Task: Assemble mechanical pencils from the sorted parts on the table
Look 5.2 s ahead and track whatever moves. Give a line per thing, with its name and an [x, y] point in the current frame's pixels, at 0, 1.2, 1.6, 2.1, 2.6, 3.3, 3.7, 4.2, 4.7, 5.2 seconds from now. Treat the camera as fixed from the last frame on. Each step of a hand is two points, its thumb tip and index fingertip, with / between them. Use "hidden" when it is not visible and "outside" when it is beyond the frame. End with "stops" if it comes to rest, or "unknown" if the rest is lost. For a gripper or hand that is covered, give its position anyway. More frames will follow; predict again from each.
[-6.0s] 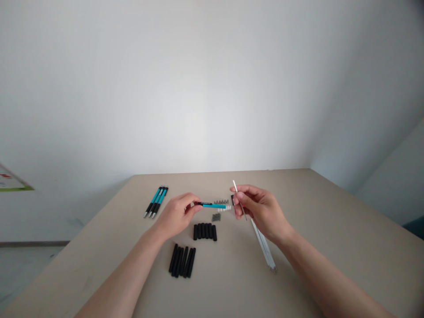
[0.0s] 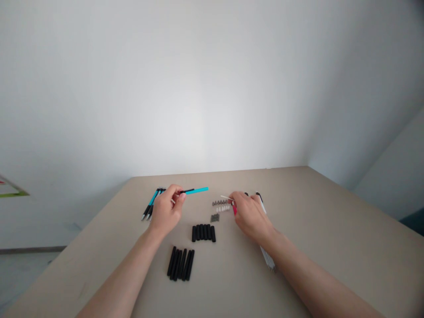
teal pen barrel with black clip: [194, 191] [205, 202] [205, 201] [204, 200] [203, 200] [205, 208] [206, 208] [205, 208] [208, 210] [199, 198]
thin white refill: [228, 198] [236, 199] [236, 201] [235, 202] [233, 202] [225, 206] [225, 206] [221, 203] [231, 202] [211, 185]
small white plastic insert: [229, 208] [221, 204] [221, 201] [220, 201] hidden hidden hidden hidden hidden hidden
left hand: [185, 195]/[184, 196] [193, 203]/[193, 204] [193, 202]/[193, 203] [193, 202]/[192, 203] [191, 202]/[191, 203] [201, 211]/[205, 210] [202, 212]/[205, 215] [201, 211]/[203, 215] [204, 212]/[208, 215] [198, 201]/[201, 206]
right hand: [240, 207]/[229, 205] [227, 198]/[226, 205] [223, 200]/[225, 205] [222, 204]/[224, 205] [221, 202]/[220, 205] [218, 207]/[215, 205] [219, 206]/[211, 202] [225, 204]/[212, 197] [230, 205]/[211, 202] [227, 214]/[208, 217]

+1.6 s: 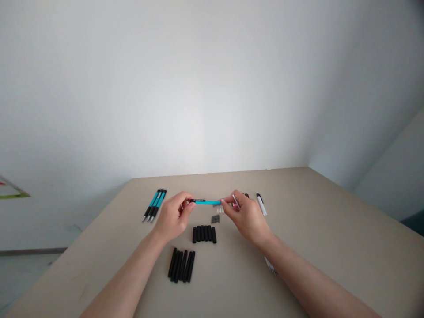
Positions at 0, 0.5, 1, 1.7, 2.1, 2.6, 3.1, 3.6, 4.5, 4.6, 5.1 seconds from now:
teal pen barrel with black clip: [205, 202] [205, 202] [204, 201] [206, 210] [206, 210] [205, 210] [208, 212] [200, 200] [189, 193] [189, 194] [191, 209]
thin white refill: [237, 202] [235, 204] [234, 203] [226, 207] [226, 208] [221, 204] [232, 203] [212, 187] [195, 183] [198, 187] [204, 202]
left hand: [194, 204]/[193, 205] [193, 204]/[193, 204] [192, 204]/[192, 204] [201, 212]/[205, 212] [203, 213]/[206, 216] [202, 212]/[204, 216] [204, 214]/[208, 217] [199, 203]/[201, 208] [194, 196]/[195, 194] [194, 197]/[196, 197] [202, 205]/[203, 211]
right hand: [224, 202]/[226, 207] [223, 205]/[224, 207] [222, 203]/[221, 206] [219, 209]/[216, 207] [220, 208]/[212, 204] [226, 205]/[213, 199] [231, 206]/[212, 203] [228, 216]/[209, 219] [220, 219]/[222, 222] stops

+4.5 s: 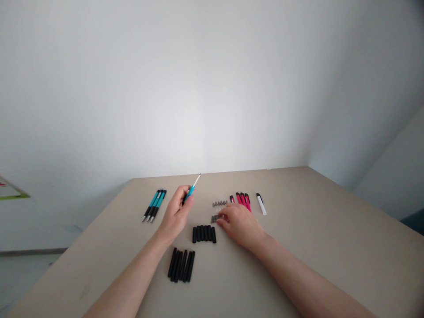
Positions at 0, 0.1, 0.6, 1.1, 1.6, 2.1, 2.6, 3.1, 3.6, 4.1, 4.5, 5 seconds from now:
teal pen barrel with black clip: [189, 193] [189, 194] [190, 209] [191, 214] [191, 215] [192, 215] [194, 217] [194, 218] [190, 213] stops
thin white refill: [195, 183] [197, 187] [204, 202] [207, 207] [207, 207] [206, 210] [205, 214] [206, 214] [204, 208] stops
small metal spring: [219, 218] [219, 218] [219, 217] [218, 204] [217, 204] [214, 207] [210, 212] [209, 213] [209, 206] stops
left hand: [194, 196]/[195, 194] [193, 197]/[195, 197] [201, 205]/[202, 211] [202, 209]/[201, 219] [203, 210]/[202, 219] [203, 212]/[203, 220] [207, 215]/[211, 217] [207, 215]/[208, 222] [203, 210]/[204, 217] stops
right hand: [220, 219]/[221, 222] [220, 219]/[221, 222] [222, 220]/[221, 221] [224, 202]/[221, 202] [224, 202]/[220, 203] [219, 208]/[216, 210] [216, 212]/[214, 215] [214, 214]/[212, 213] [221, 216]/[215, 205] [236, 206]/[229, 204] [217, 228]/[212, 226] [205, 267]/[193, 264]

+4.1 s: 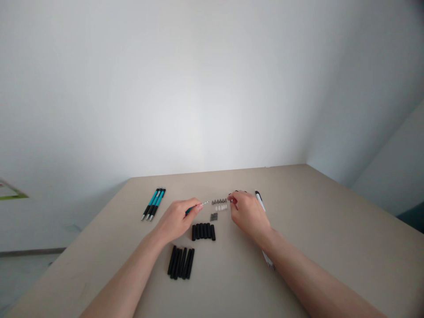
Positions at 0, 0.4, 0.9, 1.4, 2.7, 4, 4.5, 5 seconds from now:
teal pen barrel with black clip: [189, 210] [189, 210] [189, 210] [188, 211] [195, 217] stops
long black tube: [190, 263] [190, 263] [194, 266] [211, 219] [209, 214] [210, 213] [207, 215] [207, 215]
left hand: [201, 206]/[200, 215] [201, 207]/[200, 215] [202, 206]/[200, 216] [201, 207]/[200, 215] [206, 220]/[204, 223] [207, 215]/[203, 224] [210, 221]/[203, 221] [209, 223]/[204, 220]
right hand: [235, 203]/[229, 202] [217, 226]/[211, 223] [204, 264]/[192, 261] [217, 222]/[210, 222] [213, 213]/[208, 214] [216, 211]/[214, 217] [213, 213]/[216, 220] [213, 215]/[212, 218]

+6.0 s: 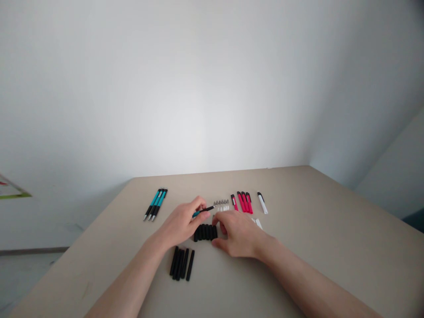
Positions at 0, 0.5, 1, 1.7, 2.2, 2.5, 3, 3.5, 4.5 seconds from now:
short black grip sleeve: [215, 232] [214, 220] [220, 202] [221, 200] [220, 199] [222, 199] [222, 203] [219, 206] [218, 211]
left hand: [208, 211]/[205, 214] [207, 210]/[204, 215] [205, 208]/[201, 215] [202, 205]/[197, 218] [201, 204]/[196, 217] [201, 204]/[197, 218] [203, 205]/[196, 219] [205, 208]/[197, 221] [206, 214]/[202, 218]
right hand: [217, 241]/[215, 228] [214, 229]/[217, 219] [220, 212]/[220, 197] [223, 208]/[220, 194] [222, 209]/[218, 193] [228, 206]/[219, 192] [228, 209]/[225, 194] [227, 211]/[222, 193] [227, 214]/[217, 198]

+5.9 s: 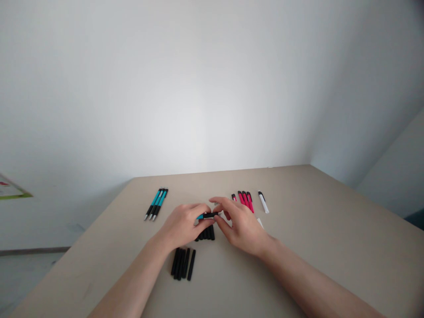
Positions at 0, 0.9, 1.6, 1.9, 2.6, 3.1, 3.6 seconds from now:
left hand: [211, 219]/[209, 219] [210, 220]/[209, 220] [209, 215]/[208, 219] [208, 212]/[205, 220] [206, 211]/[200, 223] stops
right hand: [220, 217]/[211, 203] [217, 218]/[208, 204] [235, 208]/[224, 192] [238, 210]/[224, 194] [240, 210]/[226, 195] [234, 208]/[225, 204] [235, 209]/[224, 206]

